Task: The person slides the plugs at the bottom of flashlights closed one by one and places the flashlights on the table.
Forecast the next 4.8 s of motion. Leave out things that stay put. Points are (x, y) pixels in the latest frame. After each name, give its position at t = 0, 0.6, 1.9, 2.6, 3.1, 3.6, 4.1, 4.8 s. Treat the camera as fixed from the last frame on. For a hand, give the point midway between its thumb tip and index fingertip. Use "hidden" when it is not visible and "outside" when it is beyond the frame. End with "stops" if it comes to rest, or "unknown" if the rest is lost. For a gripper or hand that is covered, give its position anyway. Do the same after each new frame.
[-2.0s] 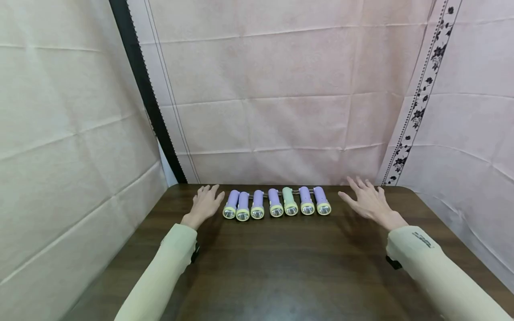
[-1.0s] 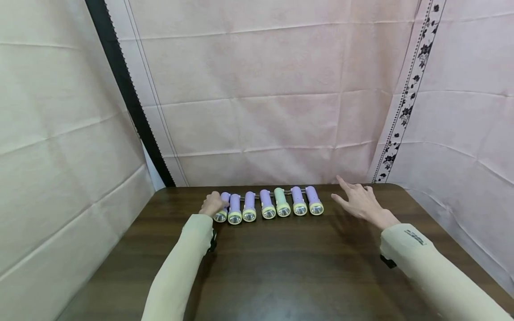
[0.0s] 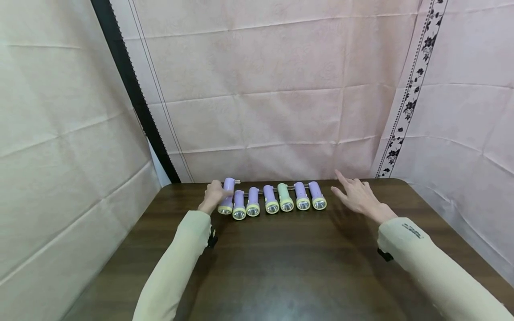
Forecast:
purple flashlight with yellow rim: (227, 196) (240, 192) (262, 195) (268, 198) (271, 199) stops
left hand: (226, 193) (238, 189) (262, 190) (269, 193) (272, 195) (275, 195) stops
right hand: (333, 179) (327, 175) (308, 175) (297, 180) (294, 187) (291, 190) stops

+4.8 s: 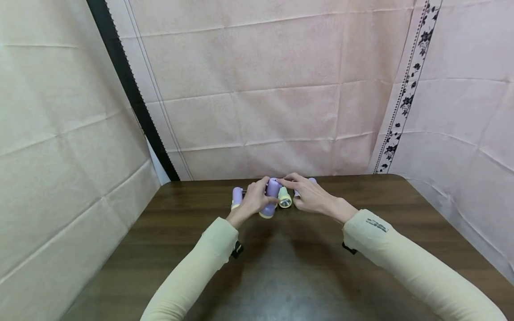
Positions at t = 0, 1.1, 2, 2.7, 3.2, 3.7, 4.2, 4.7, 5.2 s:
purple flashlight with yellow rim: (270, 198) (252, 218) (248, 235) stops
purple flashlight with yellow rim: (237, 198) (237, 198) (237, 198) (237, 198) (243, 196) (240, 195) (241, 184) (247, 185) (258, 179)
left hand: (274, 194) (258, 207) (254, 229) (242, 196) (237, 191) (234, 191) (237, 187) (245, 183) (257, 180)
right hand: (285, 188) (288, 188) (296, 193) (300, 192) (303, 194) (303, 193) (305, 187) (302, 186) (293, 183)

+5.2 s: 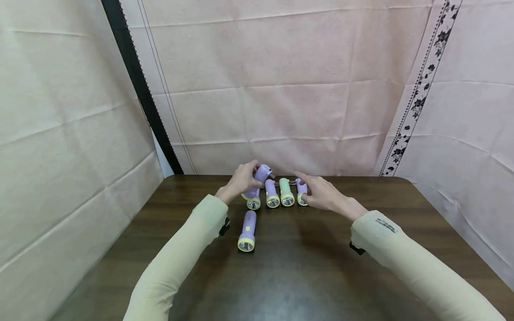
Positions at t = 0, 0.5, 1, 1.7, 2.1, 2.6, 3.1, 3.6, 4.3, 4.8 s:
purple flashlight with yellow rim: (257, 181) (266, 182) (269, 183) (270, 185) (271, 187) (248, 198) (233, 219) (232, 225) (234, 227) (233, 234)
left hand: (259, 177) (268, 179) (272, 180) (274, 181) (276, 183) (255, 191) (242, 206) (240, 210) (241, 204) (248, 205)
right hand: (295, 183) (288, 183) (288, 184) (286, 184) (286, 185) (288, 183) (295, 185) (298, 186) (300, 188) (303, 191)

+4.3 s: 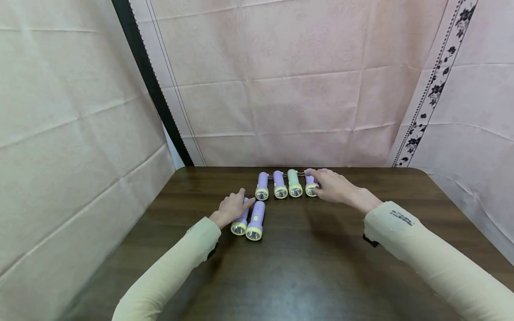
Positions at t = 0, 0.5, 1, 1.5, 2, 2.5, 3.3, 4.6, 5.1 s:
purple flashlight with yellow rim: (241, 218) (229, 231) stops
purple flashlight with yellow rim: (262, 186) (262, 186) (262, 186) (261, 186) (265, 185) (262, 169) (269, 170) (277, 170) (274, 184)
left hand: (249, 196) (256, 197) (258, 190) (263, 178) (263, 177) (262, 167) (273, 166) (282, 169) (283, 175)
right hand: (307, 181) (310, 184) (309, 183) (300, 185) (304, 186) (303, 175) (293, 171) (291, 171) (289, 174)

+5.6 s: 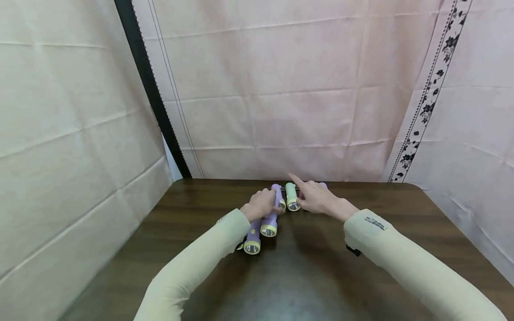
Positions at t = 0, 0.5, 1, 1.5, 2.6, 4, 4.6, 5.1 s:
purple flashlight with yellow rim: (270, 219) (271, 229) (273, 232) (269, 233) stops
purple flashlight with yellow rim: (278, 195) (278, 195) (278, 195) (278, 195) (276, 189) (277, 186) stops
left hand: (278, 206) (276, 219) (280, 222) (277, 203) (274, 184) stops
right hand: (292, 186) (295, 191) (300, 191) (302, 190) (314, 189) (296, 188) stops

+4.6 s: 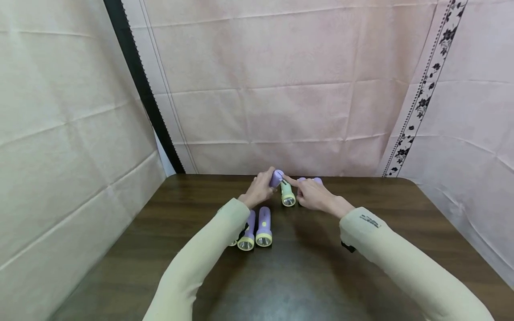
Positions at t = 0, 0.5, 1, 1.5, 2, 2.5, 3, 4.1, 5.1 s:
purple flashlight with yellow rim: (274, 181) (274, 180) (275, 182) (270, 186) (276, 214) (278, 227) (278, 230) (278, 225) (278, 225)
left hand: (275, 183) (273, 181) (274, 182) (271, 182) (284, 198) (285, 212) (285, 216) (284, 185) (278, 179)
right hand: (289, 185) (288, 184) (286, 183) (287, 177) (294, 182) (293, 188) (296, 191) (302, 188) (311, 188)

